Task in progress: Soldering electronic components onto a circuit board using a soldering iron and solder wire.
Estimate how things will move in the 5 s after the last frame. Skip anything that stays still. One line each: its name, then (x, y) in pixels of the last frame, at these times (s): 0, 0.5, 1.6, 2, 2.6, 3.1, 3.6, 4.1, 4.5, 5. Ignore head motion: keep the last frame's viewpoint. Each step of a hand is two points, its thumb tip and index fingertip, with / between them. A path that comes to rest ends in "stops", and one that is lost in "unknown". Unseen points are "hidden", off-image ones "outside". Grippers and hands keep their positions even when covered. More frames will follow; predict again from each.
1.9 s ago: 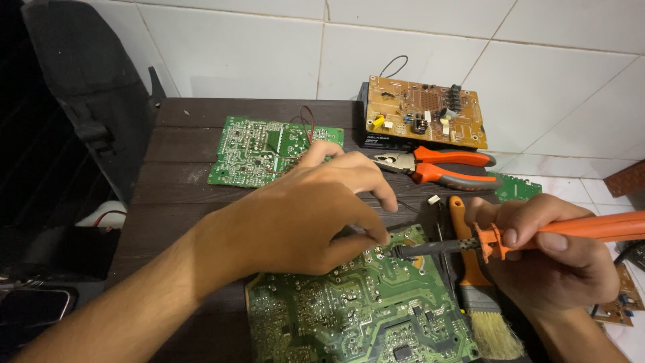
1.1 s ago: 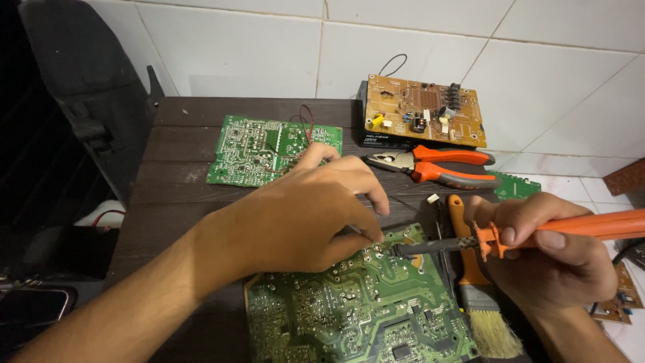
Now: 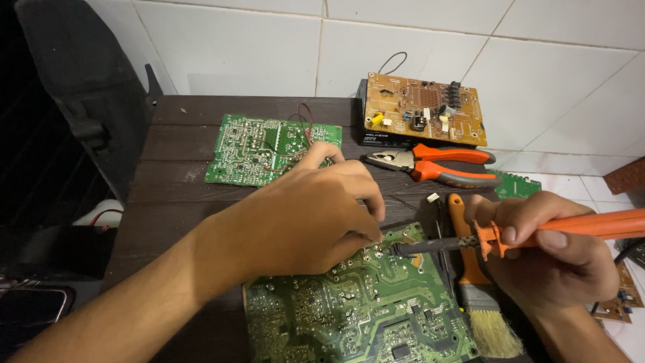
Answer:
left hand: (373, 243)/(368, 253) (375, 243)/(372, 251) (375, 244)/(374, 250) (376, 238)/(372, 247) (373, 240)/(371, 248) (353, 214)/(365, 241) (372, 221)/(358, 235) (359, 219)/(344, 250) (349, 193)/(346, 219) (357, 186)/(336, 224)

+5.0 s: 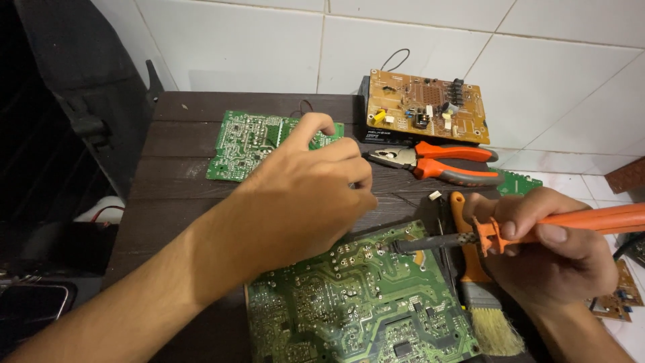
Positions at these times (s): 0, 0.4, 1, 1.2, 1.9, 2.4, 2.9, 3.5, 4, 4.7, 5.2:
left hand: (359, 184)/(338, 222) (374, 206)/(359, 230) (356, 214)/(361, 240) (368, 222)/(377, 240) (355, 209)/(370, 240) (362, 218)/(349, 244) (349, 210)/(356, 237) (363, 216)/(370, 239) (357, 204)/(359, 227) (360, 201)/(344, 233) (360, 202)/(347, 231)

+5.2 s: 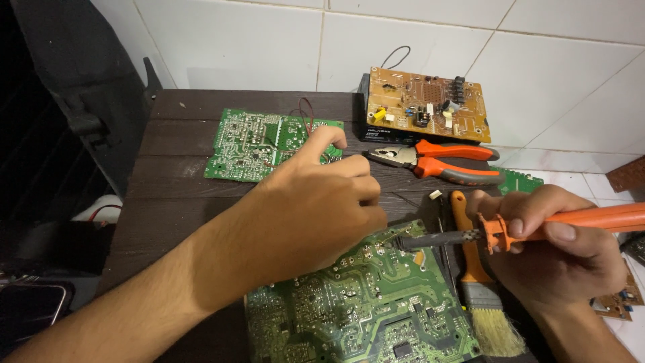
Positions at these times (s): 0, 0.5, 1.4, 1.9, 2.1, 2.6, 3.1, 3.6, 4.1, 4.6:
orange soldering iron: (500, 233) (499, 233) (499, 234) (514, 229) (516, 228) (518, 223) (490, 208) (490, 233) (502, 237) (505, 240)
blue solder wire spool: hidden hidden hidden (324, 220) (324, 209) (329, 214) (329, 168) (349, 212) (369, 227) (371, 231)
left hand: (360, 201)/(347, 231) (357, 201)/(347, 230) (342, 190)/(333, 222) (338, 255)/(328, 213) (325, 229)/(317, 212) (311, 216)/(312, 221) (342, 167)/(332, 175) (363, 205)/(359, 203) (384, 221)/(374, 217) (389, 231)/(377, 222)
right hand: (560, 229)/(521, 235) (558, 228)/(522, 236) (557, 229)/(520, 236) (580, 231)/(536, 228) (579, 225)/(538, 228) (572, 219)/(532, 224) (535, 177)/(509, 199) (530, 206)/(512, 231) (553, 205)/(526, 229) (559, 206)/(529, 231)

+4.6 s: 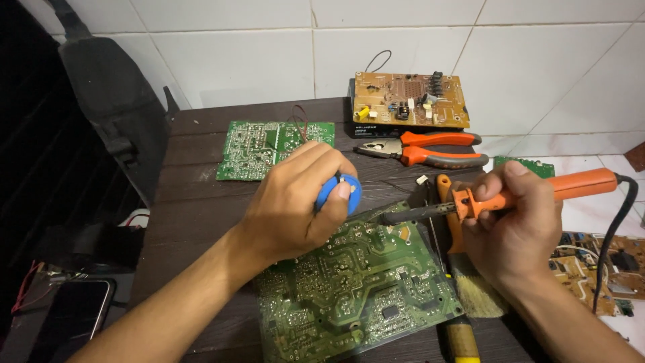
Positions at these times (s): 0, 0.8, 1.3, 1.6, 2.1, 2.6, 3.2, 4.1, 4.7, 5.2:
blue solder wire spool: (339, 196) (341, 195) (343, 197) (344, 197) (346, 199) (348, 201) stops
left hand: (344, 189)/(349, 192) (346, 188)/(349, 192) (349, 189)/(351, 195) (350, 191)/(353, 195) (354, 192)/(354, 197) (358, 194)/(357, 200) (360, 196)/(359, 201) stops

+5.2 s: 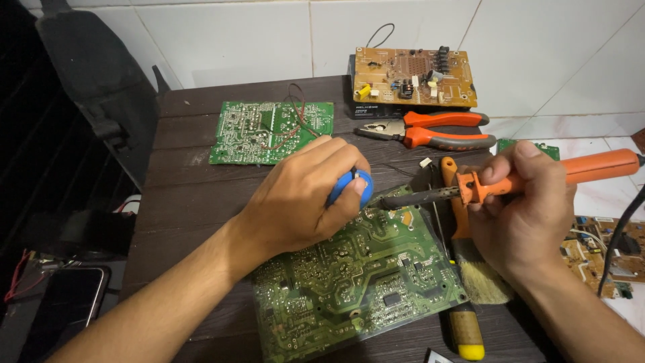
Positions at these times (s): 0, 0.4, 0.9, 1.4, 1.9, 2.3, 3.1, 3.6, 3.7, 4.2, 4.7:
blue solder wire spool: (351, 189) (351, 189) (340, 181) (336, 177) (335, 177) stops
left hand: (363, 184)/(362, 189) (365, 186)/(362, 188) (354, 173)/(348, 178) (346, 169)/(345, 171) (346, 171)/(345, 170) (346, 172)/(346, 173) (347, 173)/(345, 171) (347, 172)/(345, 172) (347, 172)/(345, 172) (343, 177)/(349, 175) (341, 175)/(346, 175)
right hand: (526, 147)/(497, 178) (523, 154)/(496, 180) (509, 155)/(485, 179) (514, 156)/(487, 179) (506, 155)/(481, 179) (514, 152)/(490, 182) (514, 156)/(496, 180) (514, 156)/(495, 179) (515, 157)/(497, 176) (519, 150)/(493, 175) (520, 149)/(489, 176)

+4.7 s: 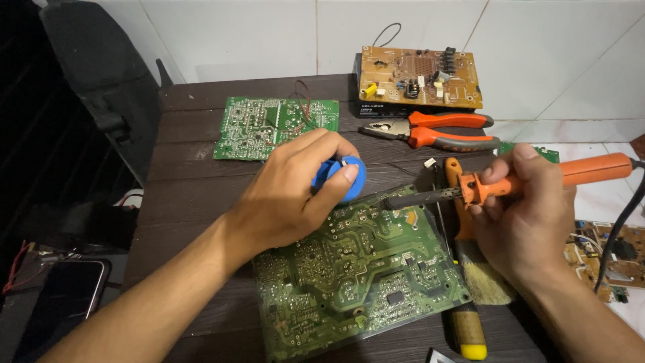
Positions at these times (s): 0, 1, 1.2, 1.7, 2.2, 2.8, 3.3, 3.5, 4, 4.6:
blue solder wire spool: (340, 178) (345, 200) (347, 201) (347, 200) (346, 199) stops
left hand: (349, 172)/(352, 173) (361, 196)/(360, 196) (361, 195)/(361, 197) (363, 196)/(361, 196) (363, 195)/(361, 196) (364, 193)/(361, 195) stops

